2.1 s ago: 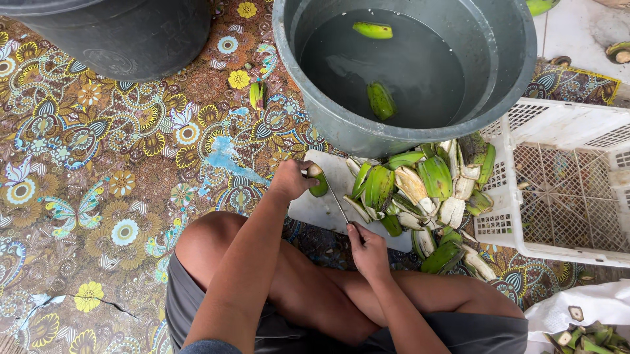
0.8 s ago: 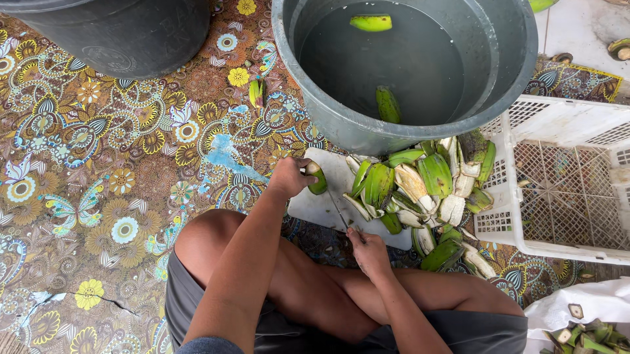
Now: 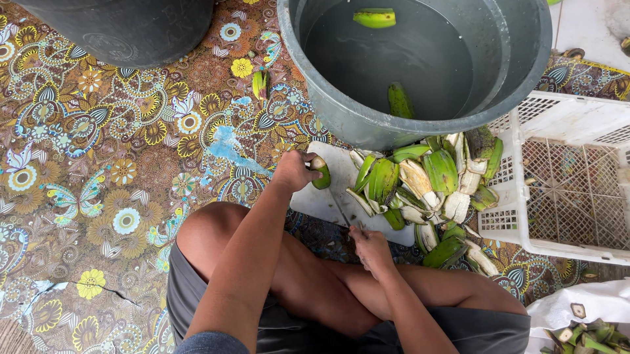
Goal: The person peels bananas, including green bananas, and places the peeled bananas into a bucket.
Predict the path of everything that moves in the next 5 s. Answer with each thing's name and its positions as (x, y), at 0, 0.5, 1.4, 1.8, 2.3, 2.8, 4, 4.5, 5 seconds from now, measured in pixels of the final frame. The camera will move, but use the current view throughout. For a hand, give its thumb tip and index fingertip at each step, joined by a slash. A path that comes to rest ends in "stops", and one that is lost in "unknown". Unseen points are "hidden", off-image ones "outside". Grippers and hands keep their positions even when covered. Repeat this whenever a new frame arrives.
green banana (white once peeled): (320, 173) (321, 172) (320, 173) (320, 171) (358, 185) (373, 210) (360, 200) (362, 209) (343, 242)
knife with a wooden handle: (346, 216) (346, 204) (346, 211) (347, 214) (377, 235) stops
left hand: (317, 175)/(315, 158) (319, 175)/(318, 158) (318, 176)/(317, 159) (316, 171)/(314, 158) (346, 194)/(341, 169) (366, 228)/(357, 239) (351, 207)/(343, 214) (361, 206)/(358, 199) (332, 239)/(334, 229)
right hand: (355, 226)/(347, 233) (357, 219)/(359, 214) (357, 223)/(356, 224) (357, 226)/(359, 232) (385, 190)/(376, 183) (396, 201)/(378, 200) (384, 191)/(372, 183) (382, 201)/(365, 211) (341, 217)/(346, 226)

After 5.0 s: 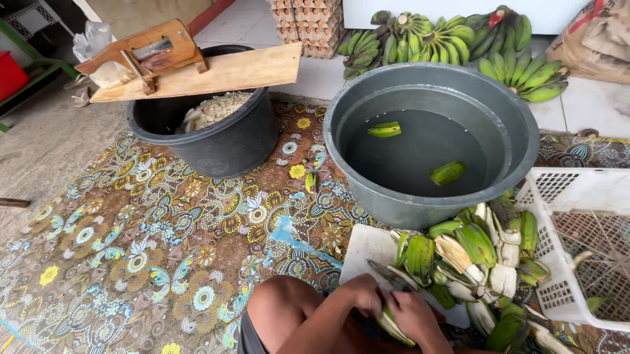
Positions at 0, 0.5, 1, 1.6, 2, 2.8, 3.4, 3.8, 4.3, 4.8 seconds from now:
green banana (white once peeled): (391, 321) (396, 319) (405, 333) (416, 290) (412, 287) (399, 312) (404, 334) (411, 332) (407, 293) (403, 293)
left hand: (380, 316)/(381, 307) (391, 321)/(393, 311) (393, 327)/(398, 316) (423, 306)/(407, 299) (403, 292)/(400, 298) (400, 289)/(394, 283) (393, 307)/(388, 310) (401, 308)/(387, 315) (403, 294)/(403, 290) (395, 301)/(392, 293)
right hand: (387, 295)/(393, 305) (392, 296)/(401, 310) (395, 302)/(404, 314) (435, 274)/(417, 285) (428, 275)/(417, 280) (399, 274)/(399, 272) (395, 296)/(394, 296) (404, 296)/(399, 303) (423, 278)/(413, 280) (422, 277)/(405, 279)

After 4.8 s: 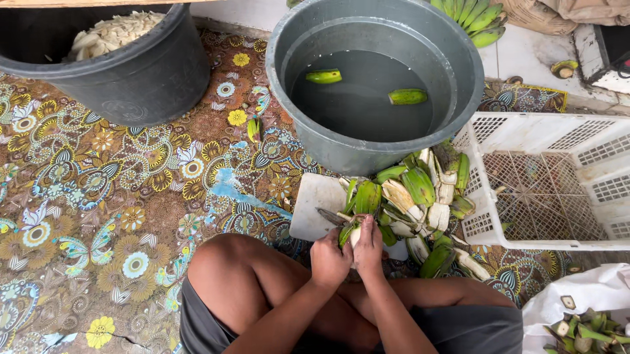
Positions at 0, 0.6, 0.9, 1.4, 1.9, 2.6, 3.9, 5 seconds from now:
green banana (white once peeled): (352, 235) (349, 239) (350, 243) (354, 232) (350, 230) (350, 233) (360, 212) (361, 211)
left hand: (345, 244)/(342, 236) (342, 235)/(340, 244) (342, 232)/(342, 241) (347, 239)/(350, 224) (342, 233)/(343, 222) (338, 233)/(336, 235) (365, 221)/(371, 205) (354, 212)/(357, 207)
right hand: (370, 219)/(354, 222) (366, 211)/(344, 221) (366, 210)/(347, 217) (374, 219)/(359, 230) (364, 203)/(361, 213) (363, 203)/(357, 213) (357, 198)/(355, 202) (371, 200)/(372, 205)

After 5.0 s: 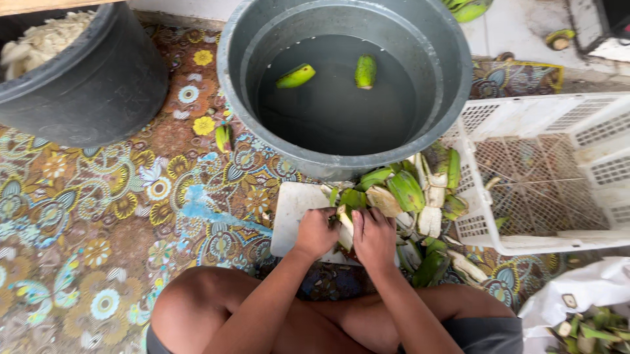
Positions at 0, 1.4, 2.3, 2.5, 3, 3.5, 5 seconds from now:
green banana (white once peeled): (345, 224) (359, 235) (360, 242) (347, 231) (356, 234) (347, 237) (345, 228)
left hand: (339, 225)/(342, 218) (355, 236)/(353, 227) (353, 247)/(350, 245) (347, 242)/(346, 238) (352, 243)/(349, 243) (359, 248)/(352, 241) (350, 242)/(349, 231)
right hand: (355, 214)/(357, 217) (365, 208)/(375, 240) (360, 217)/(376, 243) (353, 217)/(357, 236) (364, 213)/(365, 241) (345, 221)/(351, 232) (352, 217)/(352, 230)

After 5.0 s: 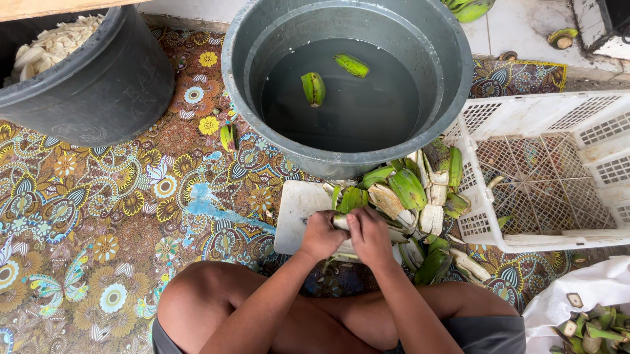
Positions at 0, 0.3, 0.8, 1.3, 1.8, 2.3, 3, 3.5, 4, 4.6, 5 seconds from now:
green banana (white once peeled): (345, 223) (348, 229) (347, 224) (350, 221) (351, 226) (388, 225) (276, 208) (281, 199) (275, 200) (287, 204) (289, 204)
large piece of green banana peel: hidden hidden hidden hidden hidden (305, 264) (290, 261) (404, 198) (461, 192) stops
left hand: (350, 237)/(349, 226) (351, 240)/(350, 231) (362, 241)/(346, 228) (356, 235)/(348, 221) (337, 232)/(346, 221) (342, 180)/(339, 186) (278, 200)/(279, 197) (283, 201)/(283, 188) (282, 203)/(280, 192) (302, 213)/(290, 196) (309, 217)/(300, 207)
right hand: (352, 212)/(352, 225) (354, 210)/(360, 231) (365, 206)/(357, 232) (356, 203)/(362, 236) (356, 205)/(367, 237) (396, 201)/(381, 224) (295, 273)/(300, 248) (394, 220)/(420, 199) (400, 245)/(335, 232) (350, 254)/(356, 242) (354, 245)/(361, 233)

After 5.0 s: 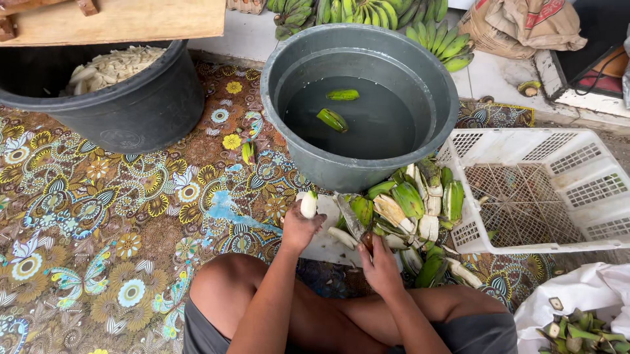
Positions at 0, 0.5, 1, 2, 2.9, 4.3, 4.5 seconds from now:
green banana (white once peeled): (308, 206) (321, 217) (323, 220) (321, 223) (329, 233) (326, 234) (325, 229)
knife with a wooden handle: (358, 229) (344, 233) (346, 234) (360, 225) (379, 214) (361, 228) (365, 226)
left hand: (325, 218)/(316, 210) (333, 235)/(326, 222) (332, 235)/(327, 224) (331, 234)/(322, 226) (339, 245)/(338, 230) (338, 249)/(331, 229) (331, 243)/(325, 221)
right hand: (364, 246)/(369, 237) (351, 253)/(355, 235) (353, 250)/(355, 236) (363, 245)/(368, 236) (375, 233)/(378, 223) (367, 244)/(372, 234) (369, 241)/(371, 232)

